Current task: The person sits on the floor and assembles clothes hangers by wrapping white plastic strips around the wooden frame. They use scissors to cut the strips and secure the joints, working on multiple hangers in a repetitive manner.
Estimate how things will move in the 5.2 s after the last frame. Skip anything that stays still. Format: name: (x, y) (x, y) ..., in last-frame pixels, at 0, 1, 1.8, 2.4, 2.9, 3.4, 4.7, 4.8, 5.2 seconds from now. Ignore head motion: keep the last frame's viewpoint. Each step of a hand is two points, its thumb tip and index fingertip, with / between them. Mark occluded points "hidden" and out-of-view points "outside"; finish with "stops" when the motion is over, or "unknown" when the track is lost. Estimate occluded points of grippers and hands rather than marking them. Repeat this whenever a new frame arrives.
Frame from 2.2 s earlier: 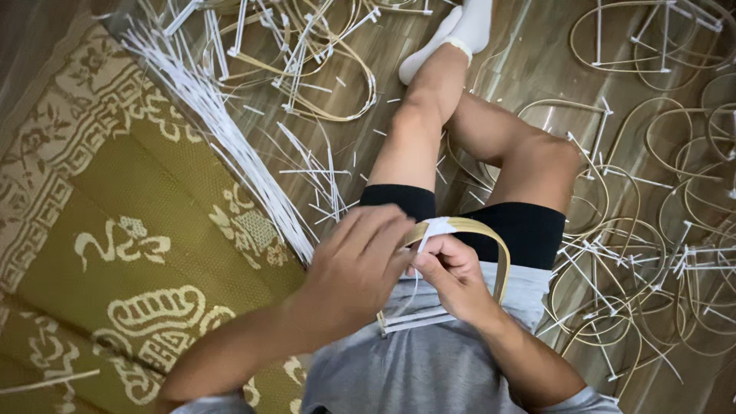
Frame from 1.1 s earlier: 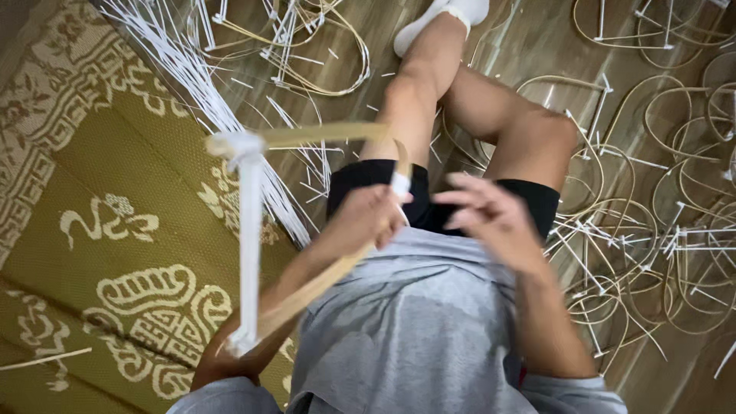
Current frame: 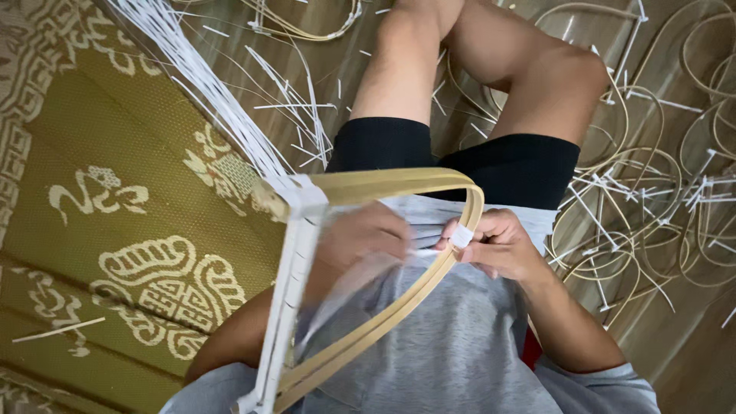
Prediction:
curved wooden hanger frame with white crossbars: (379, 184) (356, 259) (352, 259) (356, 255) (359, 251) (359, 250) (366, 244) (364, 245) (366, 239)
white plastic wrapping strip: (421, 252) (447, 252) (445, 263) (444, 265) (447, 262) (448, 267) (446, 270) stops
left hand: (386, 259)/(393, 254) (417, 286)/(414, 277) (431, 290)/(435, 272) (434, 292)/(436, 275) (432, 300)/(439, 279) (429, 301)/(433, 287) (434, 295)/(442, 277) (431, 299)/(440, 281) (423, 308)/(427, 299)
right hand: (463, 253)/(451, 238) (449, 268)/(436, 254) (450, 275)/(435, 262) (451, 279)/(439, 270) (450, 278)/(439, 269) (452, 279)/(443, 275) (450, 281)/(440, 274) stops

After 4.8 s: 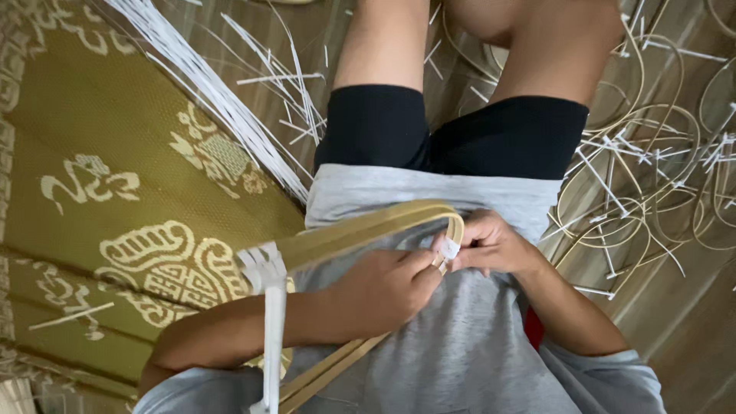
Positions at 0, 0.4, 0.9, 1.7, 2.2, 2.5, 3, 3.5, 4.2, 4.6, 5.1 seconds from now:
curved wooden hanger frame with white crossbars: (359, 230) (360, 223) (365, 217) (359, 213) (353, 222) (347, 216) (345, 217) (345, 220) (342, 222) (345, 221) (344, 216)
white plastic wrapping strip: (444, 255) (442, 257) (438, 258) (445, 246) (366, 247) (365, 291) (446, 249) (448, 251) (445, 254) (364, 254) (360, 257)
left hand: (429, 287)/(438, 268) (421, 297)/(425, 287) (422, 287)/(422, 262) (421, 277)/(428, 270) (208, 214)/(213, 203) (258, 249)/(262, 236) (437, 278)/(444, 258) (442, 286)/(442, 271) (432, 283)/(445, 261) (437, 282)/(439, 268) (441, 281)/(447, 265)

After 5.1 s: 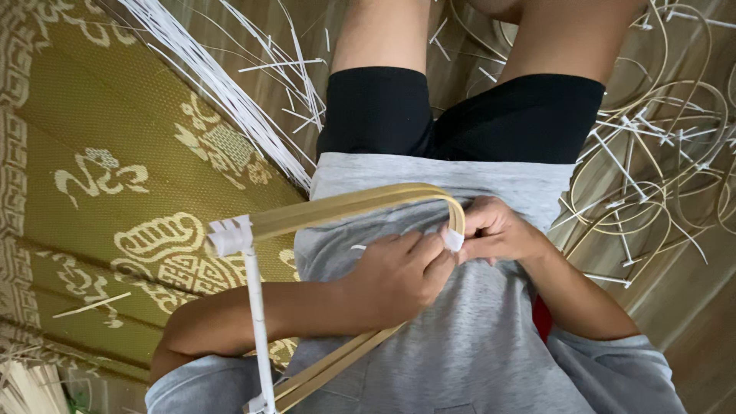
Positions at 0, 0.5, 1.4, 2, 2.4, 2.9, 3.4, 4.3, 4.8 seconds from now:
curved wooden hanger frame with white crossbars: (345, 206) (343, 202) (346, 205) (349, 213) (346, 204) (349, 192) stops
white plastic wrapping strip: (360, 247) (364, 245) (366, 244) (367, 240) (360, 246) (402, 273) (401, 241) (453, 241) (454, 242)
left hand: (442, 271)/(449, 254) (442, 272)/(448, 262) (443, 280)/(444, 272) (444, 277)/(450, 260) (440, 274)/(441, 268) (398, 244)/(408, 220) (368, 238)/(375, 234) (441, 271)/(440, 263) (439, 275)/(442, 262)

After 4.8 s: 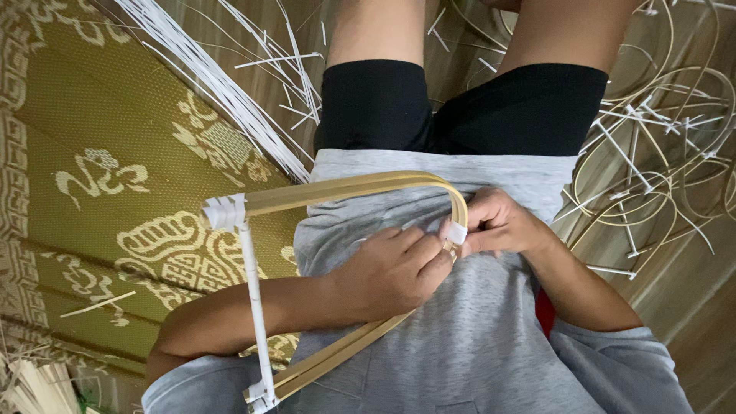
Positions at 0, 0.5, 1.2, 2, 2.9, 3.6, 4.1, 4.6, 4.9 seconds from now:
curved wooden hanger frame with white crossbars: (343, 187) (342, 190) (337, 192) (340, 195) (342, 202) (332, 204) (340, 205) (339, 201) (345, 202)
white plastic wrapping strip: (453, 237) (360, 235) (357, 239) (364, 239) (451, 240) (450, 238) (362, 244) stops
left hand: (438, 271)/(441, 258) (441, 267)/(446, 252) (445, 262)/(448, 238) (444, 268)/(449, 256) (445, 265)/(441, 257) (449, 265)/(447, 255) (439, 270)/(448, 252) (441, 268)/(448, 247) (439, 272)/(443, 258)
right hand: (458, 249)/(452, 246) (459, 250)/(455, 248) (456, 251)/(443, 244) (457, 250)/(442, 240) (458, 254)/(434, 231) (458, 252)/(440, 239) (457, 251)/(435, 232) (457, 253)/(445, 247) (460, 251)/(448, 246)

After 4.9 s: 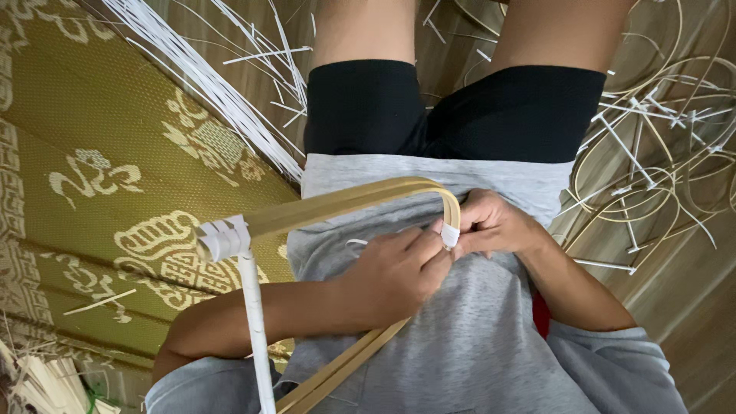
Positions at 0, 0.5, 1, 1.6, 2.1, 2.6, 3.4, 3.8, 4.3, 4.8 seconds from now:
curved wooden hanger frame with white crossbars: (338, 201) (342, 193) (338, 193) (333, 191) (347, 239) (353, 223) (360, 247) (353, 238) (354, 242) (364, 234)
white plastic wrapping strip: (358, 241) (441, 241) (406, 256) (410, 259) (424, 258) (367, 275) (370, 277) (387, 275) (343, 219) (366, 271)
left hand: (434, 271)/(438, 258) (434, 277)/(439, 267) (428, 256)/(433, 254) (436, 255)/(443, 252) (437, 282)/(428, 271) (458, 215)/(463, 206) (459, 218)/(456, 208) (427, 225)/(435, 215) (314, 213)/(315, 215) (218, 267)/(240, 260)
right hand: (455, 249)/(443, 243) (455, 249)/(435, 232) (454, 248)/(434, 231) (456, 248)/(433, 230) (456, 250)/(437, 229) (456, 248)/(448, 240) (452, 248)/(447, 246) (456, 248)/(443, 237) (462, 248)/(444, 229) (463, 248)/(445, 228)

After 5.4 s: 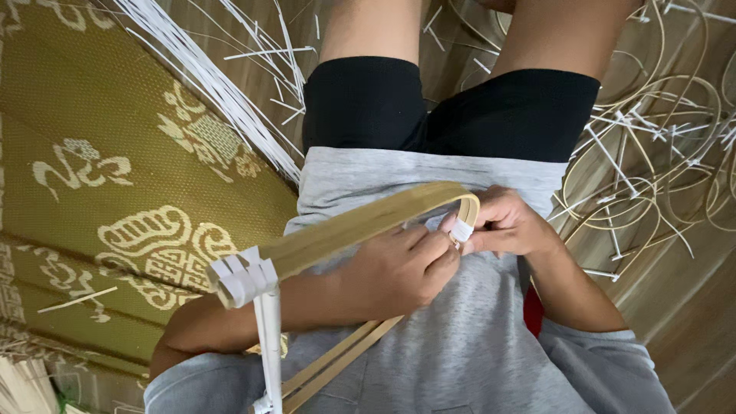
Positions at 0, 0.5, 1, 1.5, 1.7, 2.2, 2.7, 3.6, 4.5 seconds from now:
curved wooden hanger frame with white crossbars: (359, 224) (356, 226) (356, 226) (362, 216) (363, 215) (359, 214) (360, 217) (358, 210) (347, 213)
white plastic wrapping strip: (457, 237) (456, 236) (444, 249) (429, 258) (432, 257) (454, 237) (361, 238) (354, 242) (361, 247)
left hand: (444, 267)/(447, 253) (445, 267)/(450, 249) (432, 264)/(432, 257) (422, 248)/(425, 251) (425, 253)/(430, 254) (443, 270)/(448, 260) (439, 268)/(437, 262) (444, 268)/(446, 255) (446, 276)/(452, 255)
right hand: (463, 248)/(445, 228) (463, 249)/(446, 232) (462, 251)/(445, 236) (462, 253)/(445, 234) (462, 253)/(445, 234) (462, 250)/(446, 232) (461, 250)/(443, 233) (464, 253)/(451, 242) (461, 255)/(448, 246)

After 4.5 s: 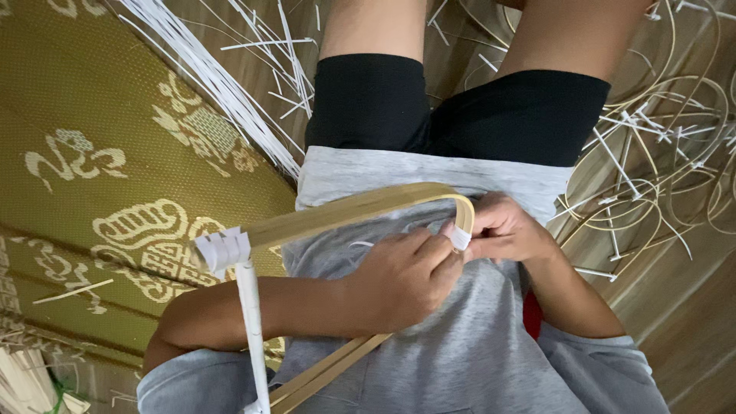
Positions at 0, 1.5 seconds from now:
curved wooden hanger frame with white crossbars: (347, 209) (336, 195)

